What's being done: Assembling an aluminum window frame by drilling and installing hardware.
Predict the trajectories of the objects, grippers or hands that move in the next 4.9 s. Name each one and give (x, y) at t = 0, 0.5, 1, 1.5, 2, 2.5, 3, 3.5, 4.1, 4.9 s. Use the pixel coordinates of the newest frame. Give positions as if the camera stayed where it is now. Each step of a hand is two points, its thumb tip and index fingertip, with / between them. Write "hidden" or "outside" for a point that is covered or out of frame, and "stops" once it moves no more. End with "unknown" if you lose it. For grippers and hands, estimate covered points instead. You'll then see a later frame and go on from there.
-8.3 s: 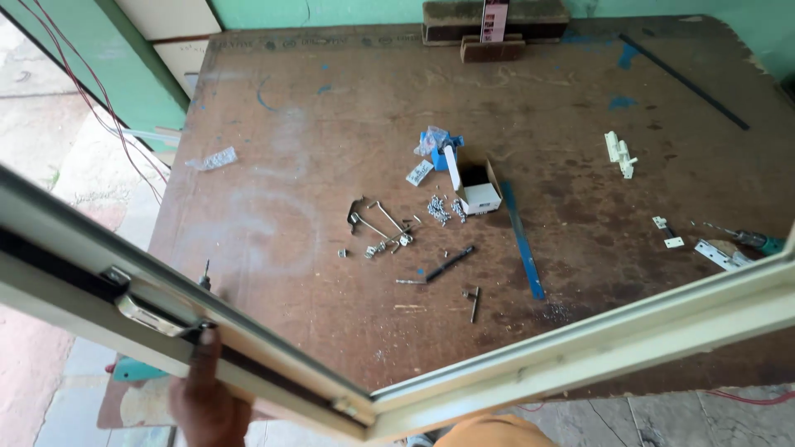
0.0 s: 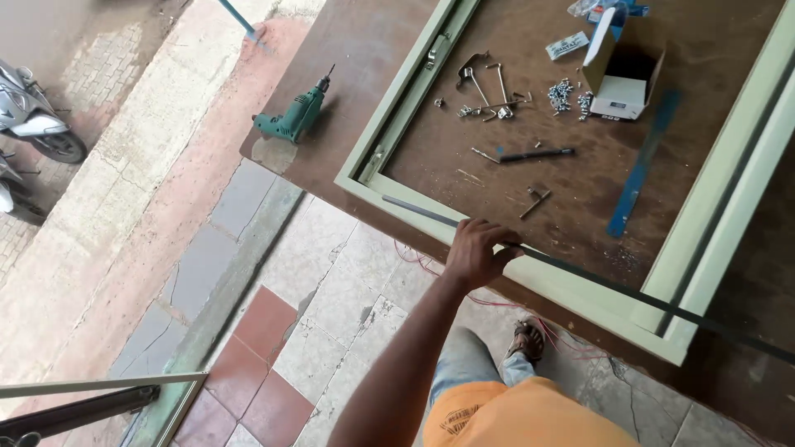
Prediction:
long black sealing strip: (547, 260) (486, 233) (541, 281) (514, 255) (530, 258) (528, 257) (516, 256) (523, 258) (523, 259) (522, 245)
left hand: (520, 254)/(515, 244) (463, 227)/(465, 222) (475, 256)/(477, 238) (472, 258)/(478, 237) (474, 260)/(479, 238) (629, 301)/(631, 286) (666, 322)/(671, 314) (668, 324)/(676, 317) (668, 326)/(676, 319) (688, 316)/(706, 313)

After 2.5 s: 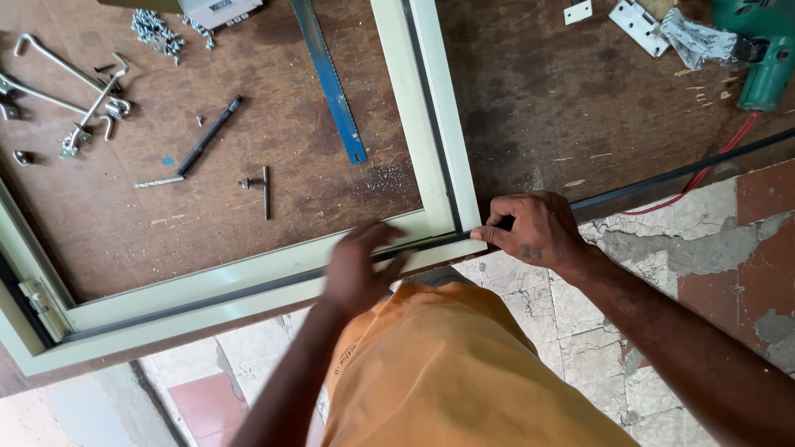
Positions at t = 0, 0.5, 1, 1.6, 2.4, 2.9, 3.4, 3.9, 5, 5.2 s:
long black sealing strip: (280, 284) (275, 280) (282, 278) (284, 278) (261, 279) (155, 321) (195, 230) (175, 182) (186, 170) (186, 167)
blue hacksaw blade: (328, 75) (328, 75) (328, 75) (328, 75) (328, 75) (328, 75) (284, 32) (408, 174) (159, 237) (80, 139)
left hand: (404, 255)/(398, 234) (448, 243)/(449, 228) (451, 243)/(454, 228) (452, 244)/(455, 229) (452, 251)/(465, 233) (265, 249)/(282, 232) (188, 239)/(197, 221) (169, 191)/(177, 173) (179, 181)/(198, 159) (183, 188)/(207, 168)
right hand: (473, 238)/(501, 230) (475, 233)/(496, 224) (477, 232)/(500, 226) (478, 232)/(500, 227) (492, 240)/(515, 230) (349, 258)/(359, 249) (313, 128)/(322, 85) (406, 243)/(398, 231) (302, 304)/(262, 227) (285, 262)/(234, 189)

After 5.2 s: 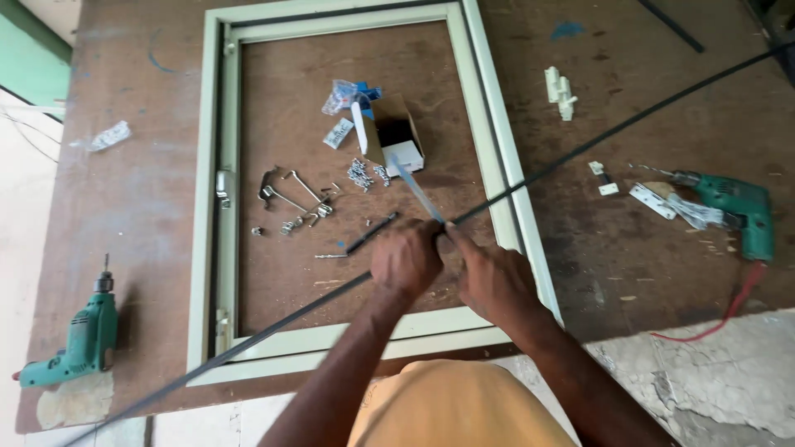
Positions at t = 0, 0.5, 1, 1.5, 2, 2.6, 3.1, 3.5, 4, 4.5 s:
long black sealing strip: (435, 231) (451, 229) (446, 224) (453, 230) (462, 231) (427, 311) (386, 341) (400, 354) (413, 335) (405, 353)
black sealing strip offcut: hidden hidden hidden hidden hidden (789, 73) (646, 119) hidden hidden hidden
blue hacksaw blade: (425, 202) (465, 241) (462, 235) (443, 164) (472, 105) (554, 91) (542, 211) (562, 243) stops
left hand: (432, 241)/(442, 234) (444, 236)/(453, 229) (447, 229)/(458, 220) (456, 233)/(464, 219) (460, 245)/(453, 239) (434, 313)/(428, 311) (392, 344)/(385, 342) (62, 295)/(116, 294) (261, 356)/(230, 347) (320, 390)/(311, 356)
right hand: (482, 287)/(462, 242) (509, 304)/(485, 251) (525, 309)/(500, 250) (492, 266)/(479, 206) (491, 226)/(493, 204) (577, 161)/(571, 146) (551, 254)/(555, 220) (498, 360)/(476, 329) (488, 331)/(478, 322) (494, 348)/(487, 340)

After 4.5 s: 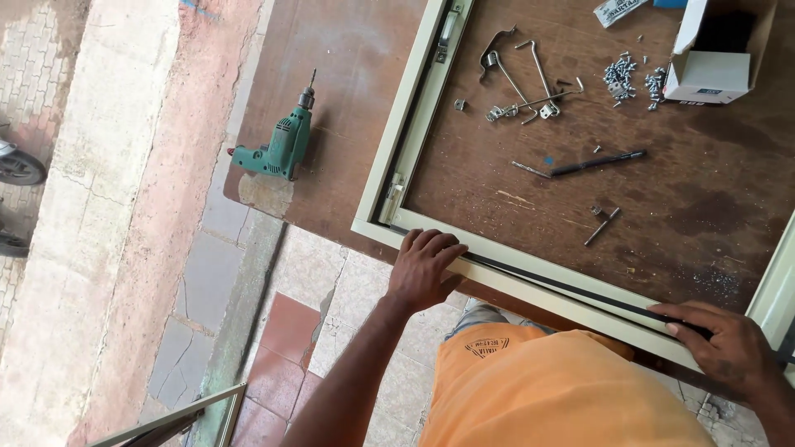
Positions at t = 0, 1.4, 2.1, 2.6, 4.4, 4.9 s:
long black sealing strip: (559, 284) (532, 291) (536, 289) (549, 274) (546, 298) (546, 298)
left hand: (460, 279)/(463, 243) (429, 274)/(433, 247) (422, 273)/(430, 249) (411, 246)/(406, 212) (539, 71)/(546, 62) (532, 83)/(533, 89)
right hand: (662, 327)/(654, 313) (720, 383)/(729, 353) (734, 386)/(735, 355) (688, 351)/(704, 320) unknown

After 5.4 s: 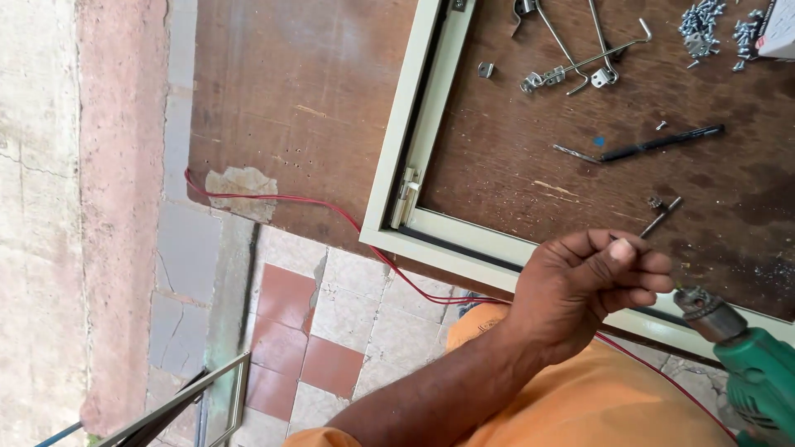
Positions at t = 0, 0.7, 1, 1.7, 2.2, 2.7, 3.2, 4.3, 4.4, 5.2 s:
long black sealing strip: (484, 258) (484, 258) (484, 258) (597, 260) (612, 264) (607, 261) (612, 259) (599, 258) (607, 256) (627, 267)
green electric drill with screwdriver bit: (758, 379) (770, 397) outside outside outside outside outside outside outside outside
dark screw: (646, 267) (634, 223) (665, 234) hidden hidden outside outside outside outside outside
left hand: (614, 243)/(628, 249) (614, 217)/(629, 220) (675, 243)/(684, 242) (784, 330)/(780, 294) (778, 327)/outside (769, 319)/(790, 290) (774, 319)/outside (775, 322)/outside (783, 325)/outside outside
right hand: outside/(767, 410) outside outside outside outside outside outside outside outside outside

